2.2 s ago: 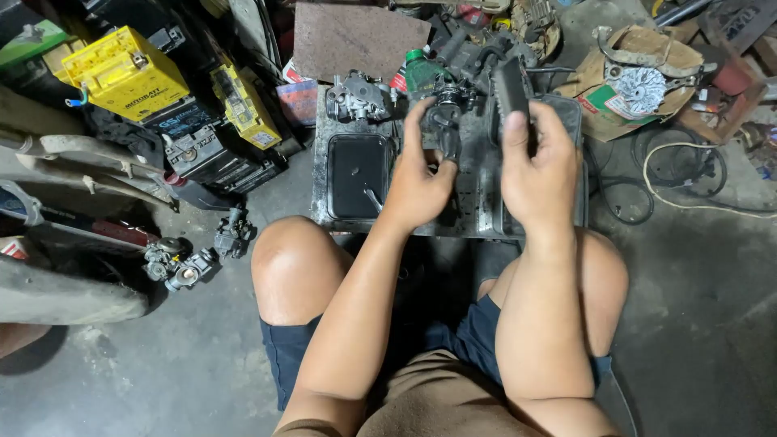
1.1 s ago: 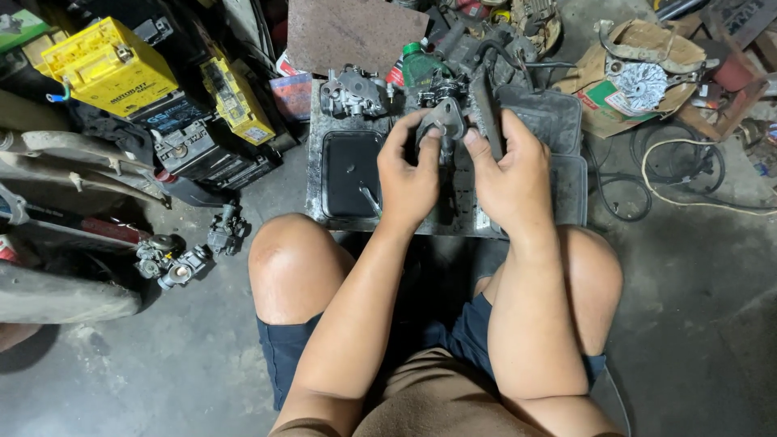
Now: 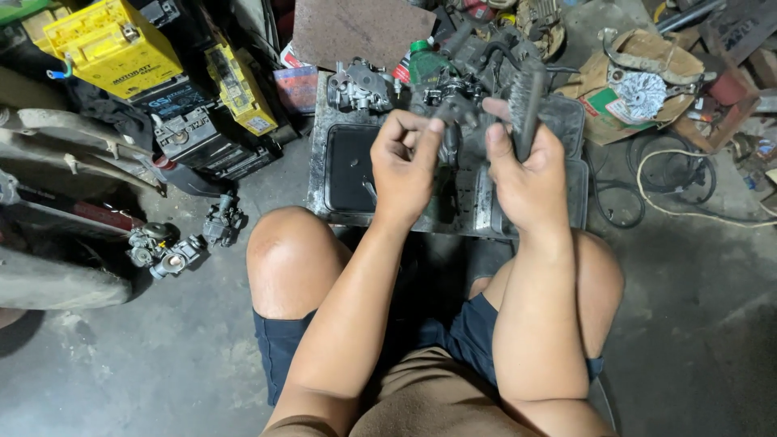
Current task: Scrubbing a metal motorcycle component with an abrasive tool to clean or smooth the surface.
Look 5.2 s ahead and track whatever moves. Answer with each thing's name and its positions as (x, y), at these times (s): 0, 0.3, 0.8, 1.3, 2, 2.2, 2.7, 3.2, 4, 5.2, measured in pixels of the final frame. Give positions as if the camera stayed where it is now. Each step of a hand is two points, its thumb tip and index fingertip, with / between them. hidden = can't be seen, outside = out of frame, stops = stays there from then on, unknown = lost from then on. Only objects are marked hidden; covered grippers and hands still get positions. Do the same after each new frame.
black-handled wire brush: (527, 121) (529, 133) (543, 135) (611, 132) (520, 136) (509, 145) (480, 169) (478, 178) (477, 165) (547, 136)
flat grey metal bracket: (447, 118) (457, 141) (473, 134) (526, 128) (449, 123) (447, 126) (418, 145) (406, 140) (429, 146) (471, 143)
left hand: (436, 123)/(435, 129) (470, 145)/(453, 141) (449, 126)/(466, 126) (484, 151)/(496, 126) (421, 105)/(425, 102) (418, 111)/(408, 95) (371, 115)/(388, 100) (354, 108)/(375, 96) (381, 110)/(400, 105) (446, 121)/(438, 148)
right hand: (497, 126)/(490, 107) (488, 146)/(488, 107) (501, 134)/(501, 103) (606, 114)/(580, 98) (464, 144)/(481, 144) (446, 158)/(466, 132) (443, 195)/(452, 171) (501, 186)/(469, 182) (473, 169)/(474, 157) (517, 140)/(511, 149)

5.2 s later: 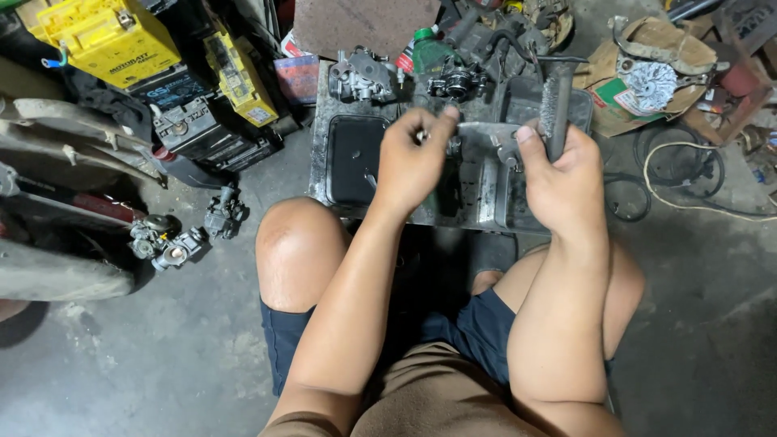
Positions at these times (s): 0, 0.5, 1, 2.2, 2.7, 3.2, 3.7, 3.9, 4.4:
black-handled wire brush: (557, 126) (560, 122) (493, 125) (492, 134) (482, 136) (491, 130) stops
flat grey metal bracket: (478, 134) (482, 134) (448, 95) (468, 116) (458, 115) (469, 122) (459, 114) (468, 121) (465, 122)
left hand: (453, 110)/(444, 139) (465, 135)/(471, 147) (434, 112)/(448, 132) (456, 129)/(470, 155) (446, 128)/(463, 155) (457, 136)/(473, 162) (447, 128)/(466, 155) (454, 136)/(473, 160) (462, 132)/(483, 156)
right hand: (526, 130)/(519, 140) (534, 120)/(529, 119) (498, 134)/(537, 78) (495, 121)/(479, 172) (482, 128)/(471, 173) (494, 120)/(473, 166) (483, 124)/(469, 171) (492, 120)/(472, 168) (487, 121)/(469, 164)

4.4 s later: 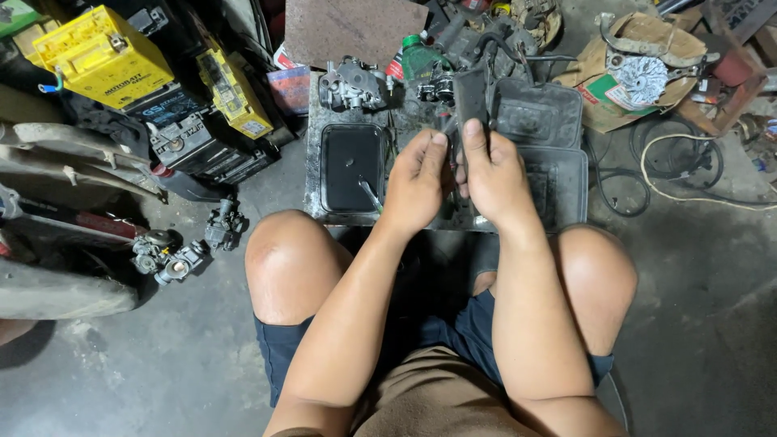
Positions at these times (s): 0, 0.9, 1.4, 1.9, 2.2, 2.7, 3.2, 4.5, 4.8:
flat grey metal bracket: (449, 125) (441, 121) (435, 120) (435, 120) (435, 121) (435, 121) (431, 103) (429, 118) (436, 121)
left hand: (447, 136)/(469, 158) (429, 134)/(444, 164) (423, 134)/(442, 162) (422, 136)/(445, 163) (424, 136)/(442, 162) (424, 133)/(442, 161) (411, 126)/(420, 149) (421, 129)/(429, 154) (425, 130)/(435, 157)
right hand: (472, 123)/(459, 166) (466, 124)/(456, 171) (464, 126)/(453, 171) (467, 126)/(454, 172) (465, 126)/(453, 170) (466, 128)/(453, 170) (492, 119)/(465, 162) (456, 131)/(456, 173) (461, 131)/(455, 182)

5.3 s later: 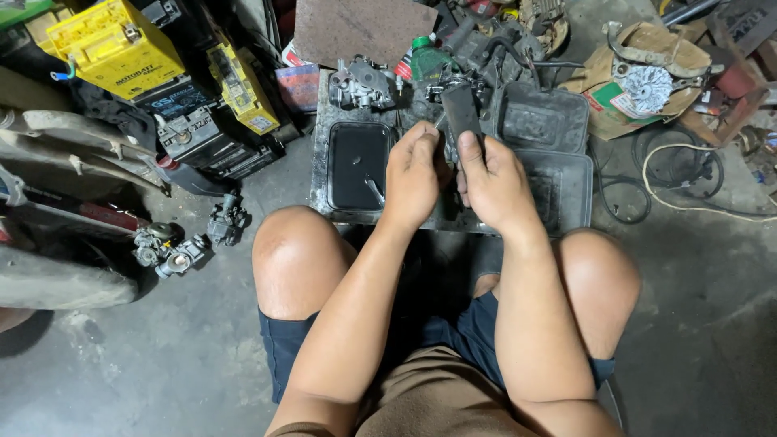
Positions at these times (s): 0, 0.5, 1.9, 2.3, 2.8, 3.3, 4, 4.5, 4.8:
black-handled wire brush: (469, 142) (470, 141) (478, 134) (478, 134) (470, 136) (468, 139) (476, 135) (548, 122) (541, 120)
flat grey metal bracket: (441, 121) (442, 120) (456, 124) (455, 124) (447, 123) (444, 124) (452, 125) (469, 125) (470, 125)
left hand: (429, 136)/(447, 152) (430, 136)/(448, 155) (442, 147)/(457, 162) (443, 146)/(457, 163) (435, 142)/(449, 161) (435, 141)/(447, 166) (442, 143)/(455, 162) (446, 139)/(453, 156) (454, 135)/(459, 168)
right hand: (466, 133)/(459, 178) (469, 131)/(460, 180) (483, 126)/(466, 170) (484, 124)/(467, 166) (470, 126)/(456, 150) (468, 132)/(454, 170) (483, 126)/(465, 161) (524, 114)/(511, 113) (515, 120)/(504, 130)

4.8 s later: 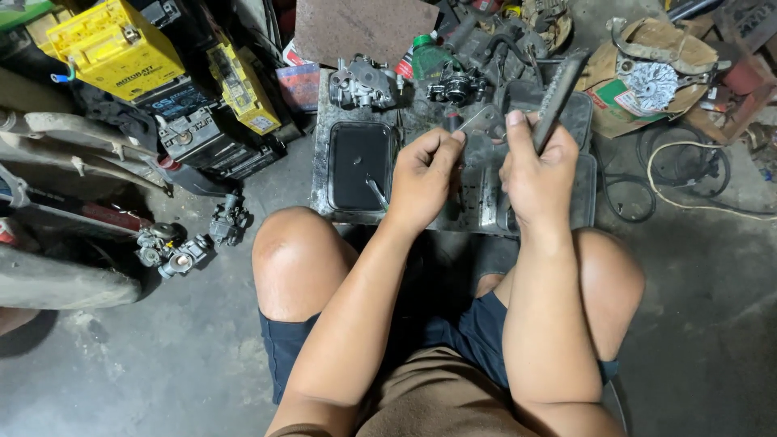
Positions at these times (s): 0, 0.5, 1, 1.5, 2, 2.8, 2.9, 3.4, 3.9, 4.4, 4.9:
black-handled wire brush: (548, 119) (529, 123) (525, 125) (531, 125) (529, 126) (531, 125) (531, 125) (526, 123) (529, 125) (562, 126) (562, 124)
flat grey metal bracket: (475, 124) (460, 137) (458, 138) (465, 137) (463, 137) (465, 136) (465, 136) (462, 135) (467, 138) (499, 142) (501, 150)
left hand: (459, 135)/(463, 168) (468, 135)/(460, 165) (476, 141)/(458, 167) (465, 141)/(465, 165) (460, 150)/(465, 161) (461, 147)/(466, 159) (460, 150)/(465, 158) (456, 146)/(465, 154) (460, 154)/(471, 150) (485, 164)/(497, 144) (493, 167)/(508, 153)
right hand: (521, 118)/(510, 129) (497, 121)/(500, 137) (494, 122)/(496, 140) (498, 124)/(498, 141) (499, 121)/(499, 135) (498, 127)/(499, 140) (499, 127)/(499, 140) (493, 129)/(498, 136) (500, 132)/(498, 130) (536, 137)/(531, 128) (527, 133)/(531, 113)

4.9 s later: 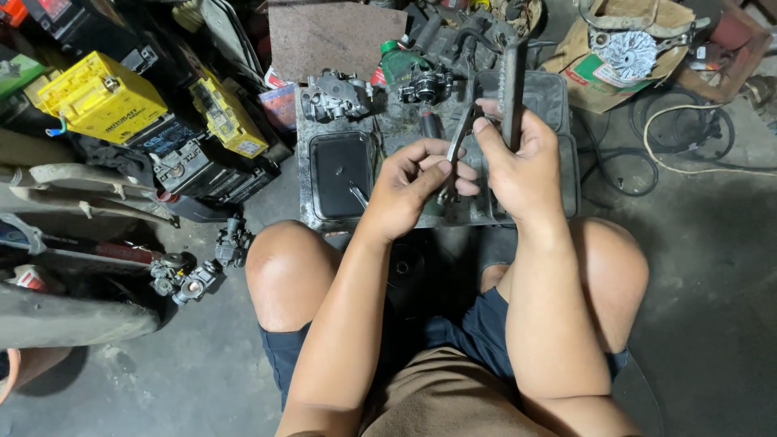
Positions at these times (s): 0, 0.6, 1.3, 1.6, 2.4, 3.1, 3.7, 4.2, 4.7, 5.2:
black-handled wire brush: (511, 112) (472, 124) (457, 135) (447, 143) (451, 148) (447, 159) (447, 157) (451, 144) (488, 118) (492, 113)
flat grey metal bracket: (456, 146) (426, 151) (414, 155) (408, 154) (408, 152) (404, 161) (406, 160) (412, 159) (431, 137) (443, 170)
left hand: (450, 164)/(463, 148) (409, 150)/(433, 153) (378, 138)/(417, 157) (368, 137)/(408, 154) (367, 142)/(408, 155) (363, 143)/(406, 161) (366, 146)/(407, 162) (370, 146)/(411, 164) (425, 157)/(422, 161) (405, 186)/(438, 171)
right hand: (479, 125)/(480, 106) (481, 118)/(458, 132) (452, 135)/(453, 154) (437, 142)/(448, 155) (442, 145)/(449, 163) (442, 164)/(452, 185) (438, 161)/(453, 188) (445, 143)/(454, 169) (463, 121)/(467, 122) (468, 130)/(459, 119)

